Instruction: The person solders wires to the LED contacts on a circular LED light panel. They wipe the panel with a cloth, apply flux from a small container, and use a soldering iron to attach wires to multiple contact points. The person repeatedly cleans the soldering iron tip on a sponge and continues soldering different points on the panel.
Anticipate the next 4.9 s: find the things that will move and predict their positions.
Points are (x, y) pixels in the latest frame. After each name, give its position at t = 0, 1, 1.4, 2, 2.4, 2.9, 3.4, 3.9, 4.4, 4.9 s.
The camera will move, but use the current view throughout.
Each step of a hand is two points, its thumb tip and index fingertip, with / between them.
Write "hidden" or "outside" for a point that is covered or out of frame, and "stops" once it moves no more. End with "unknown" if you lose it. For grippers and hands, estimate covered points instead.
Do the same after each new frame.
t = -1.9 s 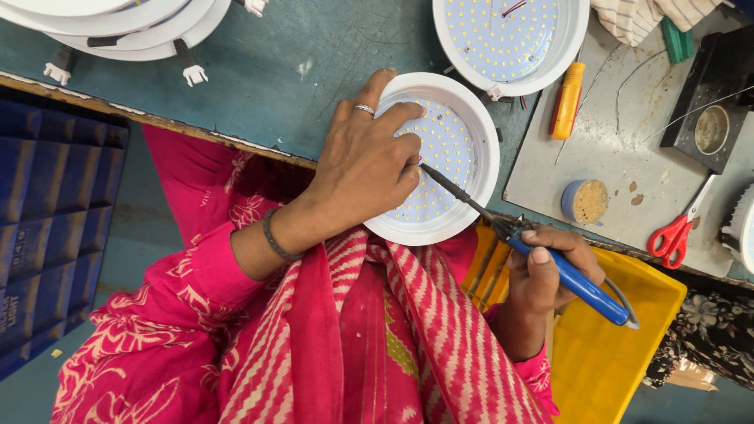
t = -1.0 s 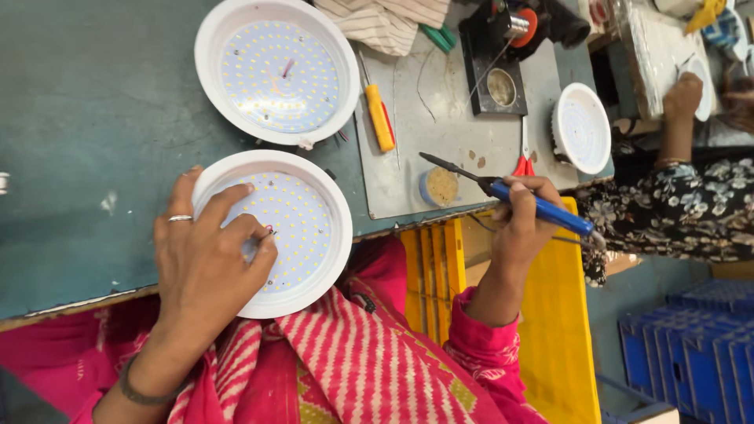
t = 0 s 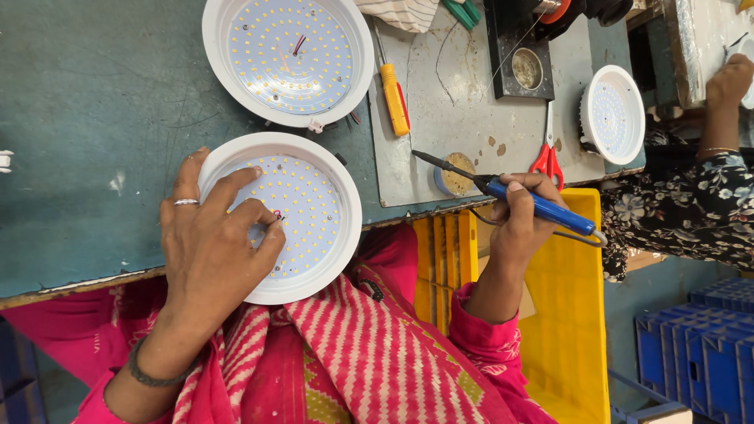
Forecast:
blue-handled soldering iron: (504, 192) (483, 211) (485, 207) (495, 204) (424, 215) stops
right hand: (516, 186)/(509, 183) (493, 211)/(489, 204) (500, 206)/(495, 200) (523, 196)/(508, 202) (446, 206)/(434, 207) stops

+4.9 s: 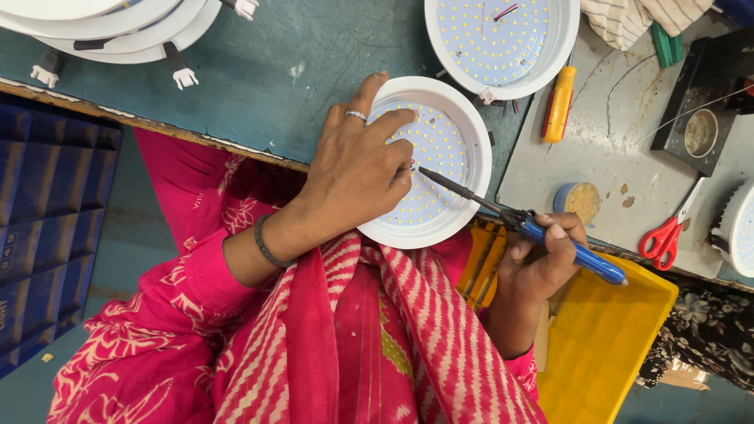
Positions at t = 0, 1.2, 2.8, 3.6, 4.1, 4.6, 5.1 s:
blue-handled soldering iron: (533, 230) (544, 233) (636, 255) (543, 258) (551, 240) (509, 200) (516, 214)
round white LED light panel: (502, 25) (502, 25) (502, 25) (502, 25) (444, 26) (413, 164) (425, 153)
right hand: (560, 231)/(544, 225) (571, 235)/(557, 233) (623, 270)/(624, 273) (561, 277)/(556, 252) (570, 274)/(569, 243) (511, 246)/(519, 193) (501, 256)/(520, 214)

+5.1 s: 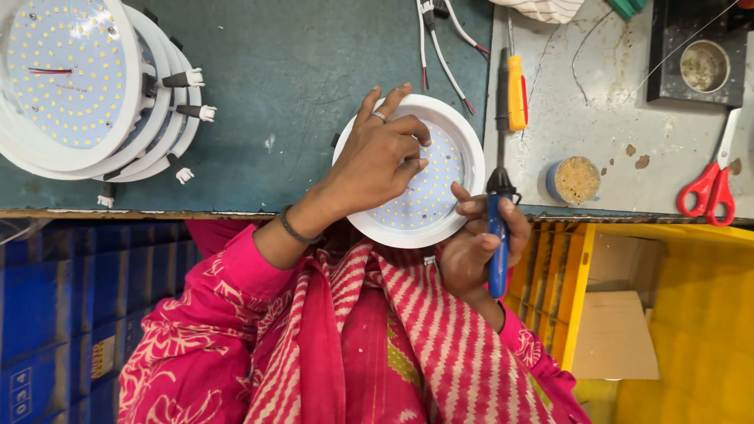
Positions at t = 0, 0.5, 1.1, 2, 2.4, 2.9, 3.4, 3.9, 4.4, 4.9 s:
blue-handled soldering iron: (498, 203) (508, 198) (506, 200) (513, 202) (624, 213) (645, 203) (519, 158) (490, 161) (524, 162) (684, 184)
small blue flux container: (574, 180) (574, 180) (574, 180) (574, 180) (574, 180) (577, 186) (455, 182) (435, 183) (460, 182) (601, 172)
left hand: (425, 163)/(418, 161) (424, 137)/(402, 142) (402, 165)/(394, 163) (404, 168)/(406, 164) (425, 182)/(421, 174) (417, 187)/(409, 180) (409, 188)/(407, 181) (410, 187)/(405, 181) (412, 187)/(404, 184) (407, 181)/(401, 181)
right hand: (492, 245)/(506, 202) (501, 238)/(516, 194) (500, 241)/(513, 195) (507, 247)/(521, 204) (585, 240)/(618, 216) (556, 202)/(645, 187) (452, 209)/(496, 174) (439, 212)/(466, 176) (460, 211)/(505, 175) (580, 194)/(678, 181)

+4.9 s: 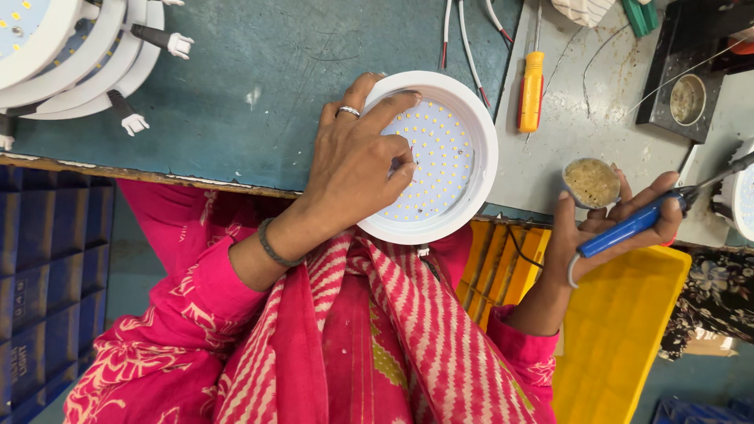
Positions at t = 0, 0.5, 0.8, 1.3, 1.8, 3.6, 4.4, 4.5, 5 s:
blue-handled soldering iron: (662, 207) (610, 233) (520, 254) (505, 249) (510, 247) (604, 240) (584, 98) (585, 86) (535, 138)
round white LED light panel: (419, 158) (419, 158) (419, 158) (419, 158) (419, 158) (333, 5) (415, 128) (414, 128) (419, 139)
left hand: (405, 167)/(399, 166) (401, 168)/(397, 166) (402, 170)/(396, 169) (401, 170)/(396, 168) (401, 170)/(395, 169) outside (403, 124)/(427, 104) (405, 130)/(430, 116) (407, 161)/(416, 147)
right hand: (561, 200)/(661, 205) (591, 271)/(629, 238) (531, 273)/(538, 256) (513, 258)/(511, 245) (524, 259)/(527, 242) (596, 263)/(611, 239) (508, 122)/(563, 112) (514, 110)/(568, 97) (479, 171)/(523, 145)

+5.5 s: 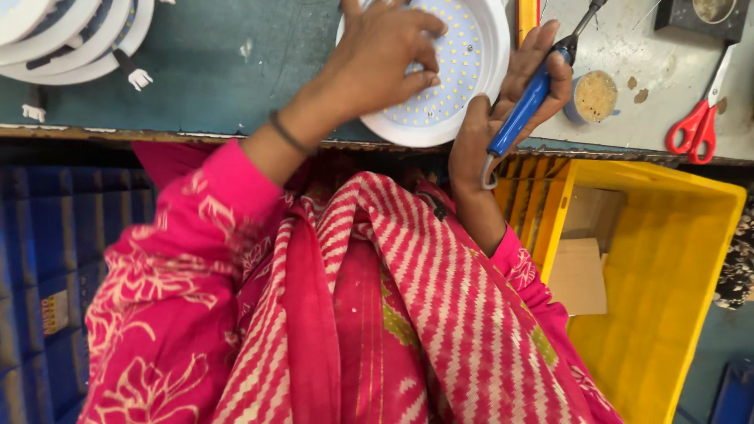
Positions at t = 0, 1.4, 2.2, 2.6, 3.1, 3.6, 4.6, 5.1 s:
blue-handled soldering iron: (556, 61) (522, 78) (518, 81) (515, 105) (552, 115) (657, 115) (523, 83) (520, 83)
round white LED light panel: (424, 65) (418, 71) (418, 69) (410, 80) (412, 84) (417, 95) stops
small blue flux container: (591, 97) (591, 97) (591, 97) (591, 97) (591, 97) (591, 97) (456, 113) (453, 114)
left hand: (431, 82)/(425, 74) (424, 100)/(427, 87) (437, 84)/(421, 81) (452, 88)/(429, 72) (416, 102)/(416, 95) (415, 111)/(409, 108) stops
right hand: (477, 106)/(540, 64) (466, 116)/(506, 84) (470, 114)/(501, 90) (454, 133)/(496, 109) (482, 133)/(540, 116) (564, 127)/(654, 103) (446, 143)/(495, 101) (443, 144)/(496, 97)

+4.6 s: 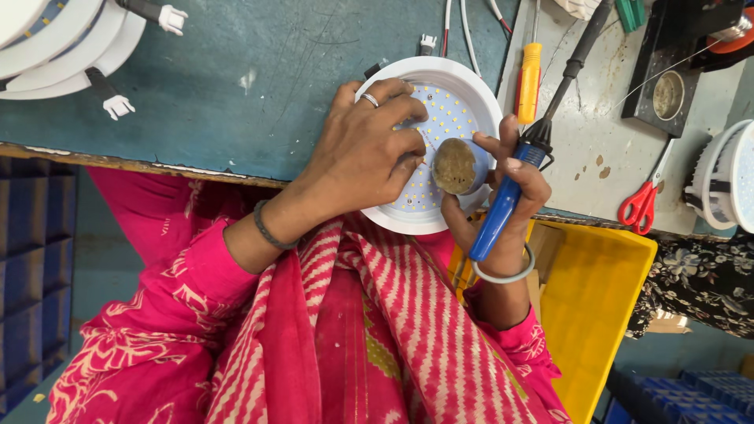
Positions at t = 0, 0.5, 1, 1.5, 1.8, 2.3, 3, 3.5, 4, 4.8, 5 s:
blue-handled soldering iron: (530, 153) (528, 154) (663, 194) (654, 217) (629, 231) (572, 228) (616, 234) (589, 221) (539, 215) stops
small blue flux container: (459, 166) (457, 166) (575, 174) (591, 186) stops
right hand: (444, 191)/(506, 169) (441, 192)/(509, 166) (542, 196)/(643, 201) (564, 197)/(644, 208) (609, 236)/(631, 223) (581, 233)/(579, 221) (645, 243)/(632, 229) (619, 225)/(602, 215) (563, 218)/(551, 208) stops

